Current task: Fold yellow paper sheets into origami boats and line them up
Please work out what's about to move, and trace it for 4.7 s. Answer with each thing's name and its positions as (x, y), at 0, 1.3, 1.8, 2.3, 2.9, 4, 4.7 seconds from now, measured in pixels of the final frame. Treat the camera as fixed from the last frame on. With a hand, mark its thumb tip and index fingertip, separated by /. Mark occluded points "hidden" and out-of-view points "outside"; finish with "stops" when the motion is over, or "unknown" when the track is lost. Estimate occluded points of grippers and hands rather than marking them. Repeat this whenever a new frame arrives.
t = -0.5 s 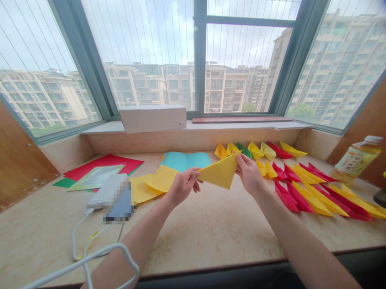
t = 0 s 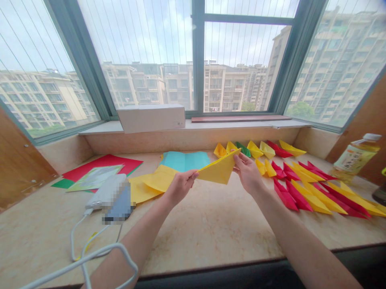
folded yellow origami paper: (220, 169) (203, 161) (201, 159) (204, 161) (206, 163) (212, 173) (215, 179)
left hand: (198, 174)/(200, 180) (204, 173)/(204, 173) (204, 173)/(204, 170) (202, 172)/(205, 173) (203, 172)/(205, 174) (207, 180)/(207, 188) (208, 186)/(204, 195)
right hand: (235, 156)/(231, 152) (213, 181)/(208, 162) (215, 178)/(206, 164) (213, 173)/(212, 167) (212, 179)/(212, 165) (224, 164)/(215, 170) (229, 162)/(229, 182)

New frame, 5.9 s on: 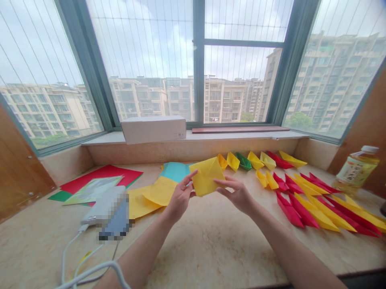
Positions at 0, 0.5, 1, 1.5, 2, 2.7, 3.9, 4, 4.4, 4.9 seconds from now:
folded yellow origami paper: (207, 176) (208, 178) (212, 189) (211, 187) (212, 190) (205, 195) (203, 190) (204, 188) (204, 188) (194, 178)
left hand: (196, 181)/(197, 170) (198, 185)/(201, 175) (200, 185)/(205, 187) (201, 184)/(203, 176) (206, 191)/(210, 196) (199, 181)/(192, 169) (204, 187)/(214, 190) (204, 187)/(213, 188) (207, 187)/(204, 183) (193, 179)/(192, 174)
right hand: (217, 190)/(213, 180) (218, 188)/(213, 181) (224, 179)/(216, 182) (223, 179)/(217, 174) (222, 180)/(215, 181) (216, 183)/(207, 183) (211, 186)/(208, 181) (212, 185)/(208, 181) (212, 185)/(211, 183) (203, 204)/(206, 186)

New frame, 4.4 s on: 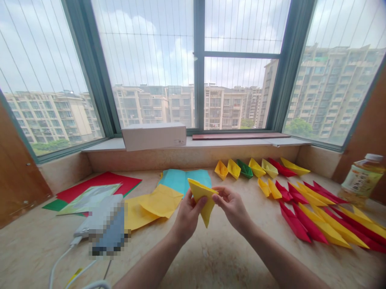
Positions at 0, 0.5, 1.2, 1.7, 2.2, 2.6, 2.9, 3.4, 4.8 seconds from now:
folded yellow origami paper: (204, 198) (194, 188) (196, 187) (205, 187) (210, 189) (212, 190) (210, 191) (208, 194) (207, 197)
left hand: (208, 197)/(205, 192) (193, 188)/(192, 183) (195, 189)/(194, 182) (199, 193)/(207, 190) (207, 199)/(211, 196) (208, 198)/(209, 199) (208, 204)/(203, 186) (213, 210)/(207, 183) (212, 204)/(206, 195)
right hand: (213, 195)/(211, 192) (203, 215)/(206, 195) (213, 197)/(210, 199) (224, 186)/(222, 179) (231, 184)/(222, 185) (219, 191)/(214, 198) (214, 195)/(211, 200) (209, 206)/(206, 191) (213, 198)/(210, 186)

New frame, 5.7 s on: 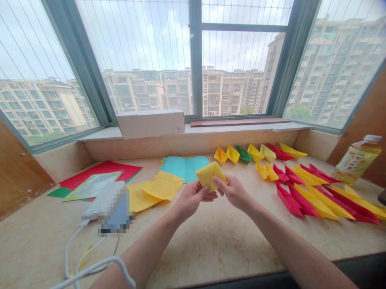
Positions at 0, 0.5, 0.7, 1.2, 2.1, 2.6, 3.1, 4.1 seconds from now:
folded yellow origami paper: (211, 176) (211, 176) (212, 176) (219, 188) (213, 182) (208, 200) (210, 199) (209, 190)
left hand: (214, 187)/(214, 186) (213, 184)/(216, 196) (211, 183)/(214, 196) (215, 192)/(215, 206) (209, 183)/(210, 199) (211, 189)/(210, 191) (205, 183)/(206, 185) (198, 173)/(199, 173)
right hand: (213, 179)/(220, 192) (221, 174)/(218, 195) (219, 175)/(218, 196) (219, 177)/(214, 188) (216, 177)/(212, 189) (207, 195)/(216, 202) (210, 186)/(216, 197) (219, 177)/(217, 176)

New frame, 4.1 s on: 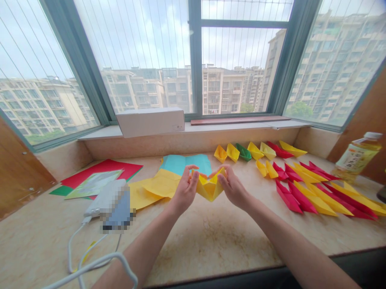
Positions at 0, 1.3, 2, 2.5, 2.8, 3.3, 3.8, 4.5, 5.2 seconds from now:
folded yellow origami paper: (209, 187) (214, 184) (212, 197) (212, 200) (219, 203) (217, 191) (213, 185) (213, 176) (218, 182)
left hand: (198, 171)/(199, 171) (192, 168)/(203, 172) (213, 193)/(219, 187) (219, 194)/(219, 203) (221, 190)/(227, 204) (222, 192)/(225, 195) (219, 187)/(220, 194) (216, 188)/(219, 195) (213, 197)/(210, 203)
right hand: (219, 174)/(217, 174) (231, 166)/(227, 167) (224, 178)/(220, 176) (224, 176)/(220, 173) (226, 171)/(225, 169) (224, 168)/(223, 182) (218, 175)/(226, 193) (215, 177)/(222, 195) (227, 172)/(220, 175)

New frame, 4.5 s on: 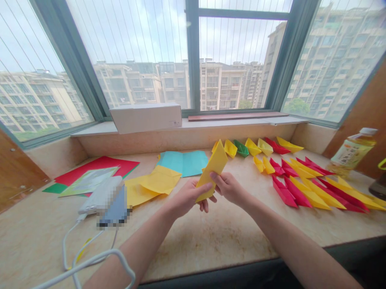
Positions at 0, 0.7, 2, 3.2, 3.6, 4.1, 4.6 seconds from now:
folded yellow origami paper: (210, 173) (215, 178) (220, 167) (193, 172) (206, 180) (208, 177) (207, 171)
left hand: (213, 184)/(216, 191) (210, 193)/(207, 199) (202, 174)/(204, 184) (196, 170)/(199, 172) (205, 182)/(200, 199) (200, 178)/(201, 197) (201, 173)/(200, 172)
right hand: (212, 173)/(219, 191) (224, 168)/(217, 171) (246, 149)/(236, 149) (219, 170)/(213, 173) (213, 178)/(214, 186) (212, 176)/(211, 189) (216, 168)/(202, 178)

